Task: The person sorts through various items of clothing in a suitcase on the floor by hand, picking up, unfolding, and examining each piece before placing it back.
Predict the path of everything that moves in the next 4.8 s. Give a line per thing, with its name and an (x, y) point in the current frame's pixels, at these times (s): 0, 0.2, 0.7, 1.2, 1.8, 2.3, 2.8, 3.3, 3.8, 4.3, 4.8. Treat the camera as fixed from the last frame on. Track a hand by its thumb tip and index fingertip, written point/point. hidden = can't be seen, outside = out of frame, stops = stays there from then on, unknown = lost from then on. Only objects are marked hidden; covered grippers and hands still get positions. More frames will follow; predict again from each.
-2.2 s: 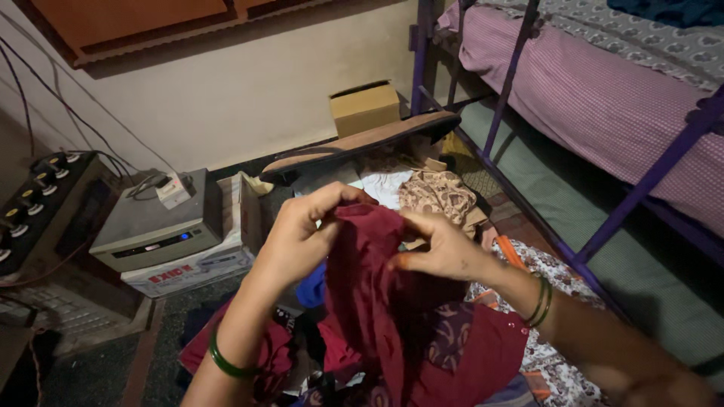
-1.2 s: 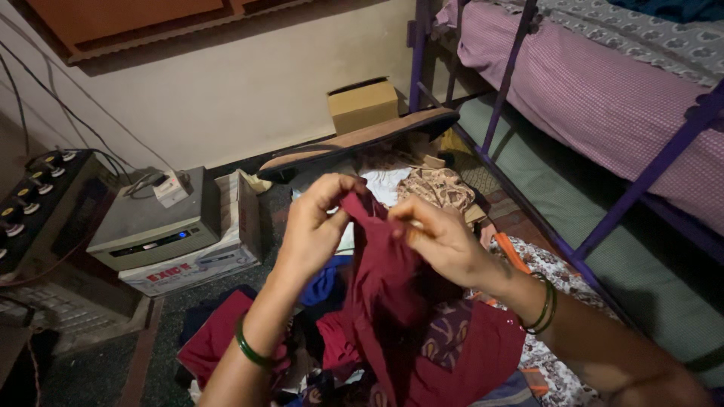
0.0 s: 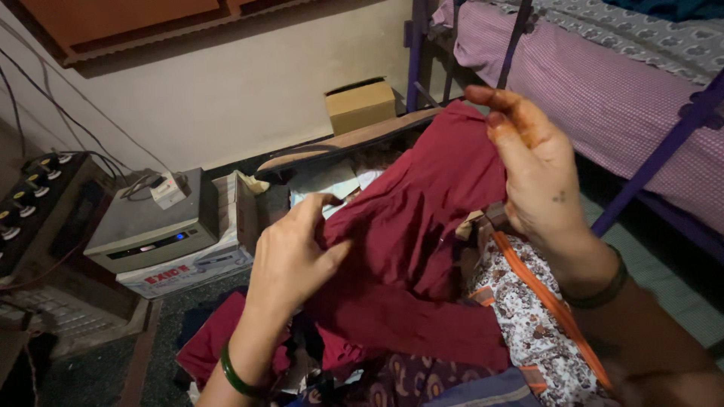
maroon blouse: (407, 232) (408, 215) (422, 204) (403, 267) (464, 343) (478, 352) (468, 322) (471, 298) (396, 252) (380, 202) (384, 173)
left hand: (347, 242)/(328, 201) (303, 240)/(301, 216) (220, 252)/(224, 230) (215, 249)/(232, 236) (374, 339)/(397, 299) (420, 334)/(443, 309) (368, 265)/(376, 247) (346, 308)/(347, 291) (239, 239)/(245, 220) (178, 187)/(187, 158) (160, 162)/(172, 137)
right hand: (495, 118)/(480, 96) (506, 110)/(490, 91) (557, 101)/(544, 79) (494, 190)/(464, 164) (630, 387)/(607, 391) outside (648, 380)/(628, 387) (653, 217)/(653, 209) (540, 259)/(513, 198) (514, 130)/(516, 97) (520, 70)/(538, 27)

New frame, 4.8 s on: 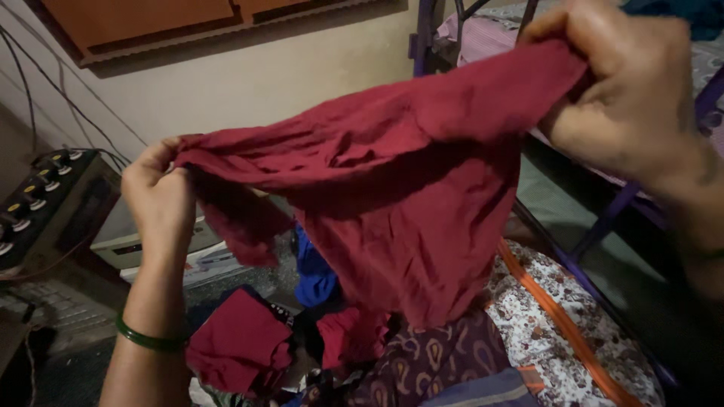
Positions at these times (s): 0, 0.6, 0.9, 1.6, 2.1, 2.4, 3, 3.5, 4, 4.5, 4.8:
maroon blouse: (396, 181) (427, 272) (432, 272) (448, 283) (447, 339) (420, 317) (412, 256) (424, 302) (445, 309) (421, 321) (412, 318)
left hand: (185, 166)/(197, 143) (303, 223)/(317, 202) (394, 260)/(402, 243) (450, 406)/(456, 350) (435, 368)/(442, 344) (428, 326)/(427, 298) (357, 281)/(362, 280) (411, 339)/(363, 275) (440, 346)/(428, 317) (415, 336)/(420, 335) (407, 325)/(414, 323)
right hand: (522, 90)/(538, 54) (507, 199)/(505, 175) (479, 182)/(458, 161) (442, 165)/(435, 152) (422, 253)/(415, 237) (443, 345)/(390, 264) (425, 210)/(414, 197) (479, 292)/(443, 279) (447, 275)/(437, 257) (438, 351)/(416, 296) (435, 352)/(414, 305)

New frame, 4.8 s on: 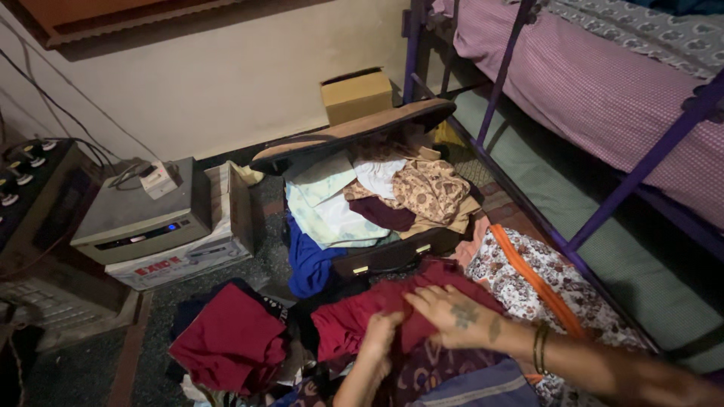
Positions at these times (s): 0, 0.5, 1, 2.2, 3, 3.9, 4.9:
maroon blouse: (407, 308) (364, 282) (334, 325) (334, 313) (330, 314) (332, 300) (332, 300)
beige floral garment: (431, 191) (431, 191) (431, 191) (431, 191) (421, 184) (423, 198) (406, 257)
left hand: (402, 313)/(409, 311) (346, 289)/(375, 300) (326, 334)/(323, 325) (344, 335)/(303, 309) (347, 340)/(333, 322) (384, 262)/(398, 265) (384, 362)/(397, 336)
right hand: (431, 340)/(410, 293) (392, 300)/(377, 276) (396, 315)/(383, 303) (360, 342)/(373, 329) (422, 205)/(428, 181) (402, 276)/(408, 278) (432, 237)/(435, 238)

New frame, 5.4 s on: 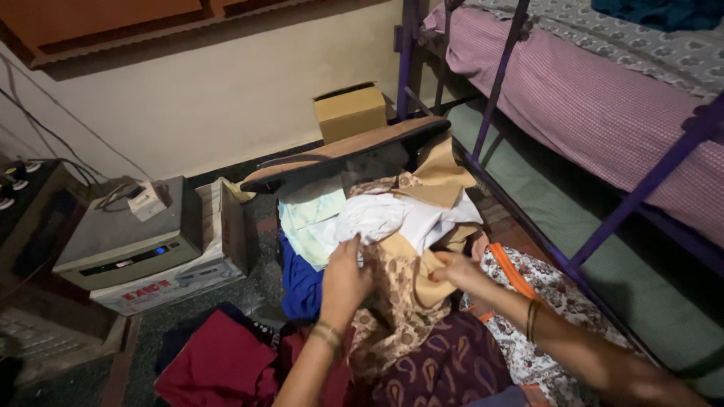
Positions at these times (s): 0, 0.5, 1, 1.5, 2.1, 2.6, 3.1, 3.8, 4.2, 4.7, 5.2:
beige floral garment: (407, 283) (428, 293) (433, 316) (440, 351) stops
white cloth: (368, 218) (351, 234) (377, 260) (399, 297) (390, 314) (383, 260) (400, 262) (390, 246) (346, 198) (354, 173) (324, 221)
left hand: (367, 263)/(357, 234) (347, 256)/(343, 245) (363, 289)/(364, 270) (365, 297)/(377, 274) (360, 298)/(372, 276) (301, 285)/(311, 270) (337, 264)/(321, 242) (324, 213)/(335, 197) (234, 156)/(233, 141) (174, 155)/(178, 133) (154, 148)/(165, 138)
right hand: (432, 279)/(427, 260) (464, 346)/(466, 338) (445, 304)/(444, 260) (416, 270)/(413, 259) (399, 310)/(395, 272) (453, 244)/(447, 239) (427, 204)/(420, 192) (406, 120)/(395, 116) (444, 40)/(431, 38) (478, 2)/outside (467, 121)/(446, 92)

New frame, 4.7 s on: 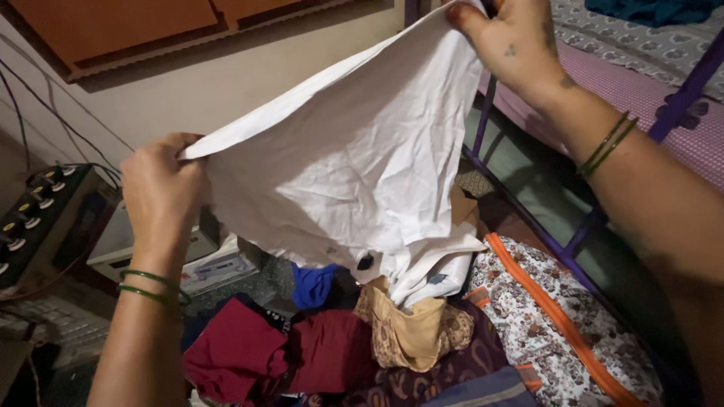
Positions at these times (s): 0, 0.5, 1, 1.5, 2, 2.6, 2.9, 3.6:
white cloth: (345, 164) (320, 204) (318, 228) (360, 212) (366, 231) (354, 212) (340, 188) (339, 205)
left hand: (193, 153)/(196, 135) (176, 149)/(185, 140) (201, 154)/(207, 147) (301, 151)/(306, 159) (374, 181)/(353, 161) (318, 165)/(334, 147) (281, 145)/(290, 132) (266, 158)/(273, 167)
right hand: (455, 12)/(453, 5) (448, 117)/(429, 92) (466, 200)/(371, 193) (410, 178)/(374, 129) (371, 158)/(350, 128) (378, 166)/(355, 132) (386, 130)/(377, 121) (378, 209)/(370, 205)

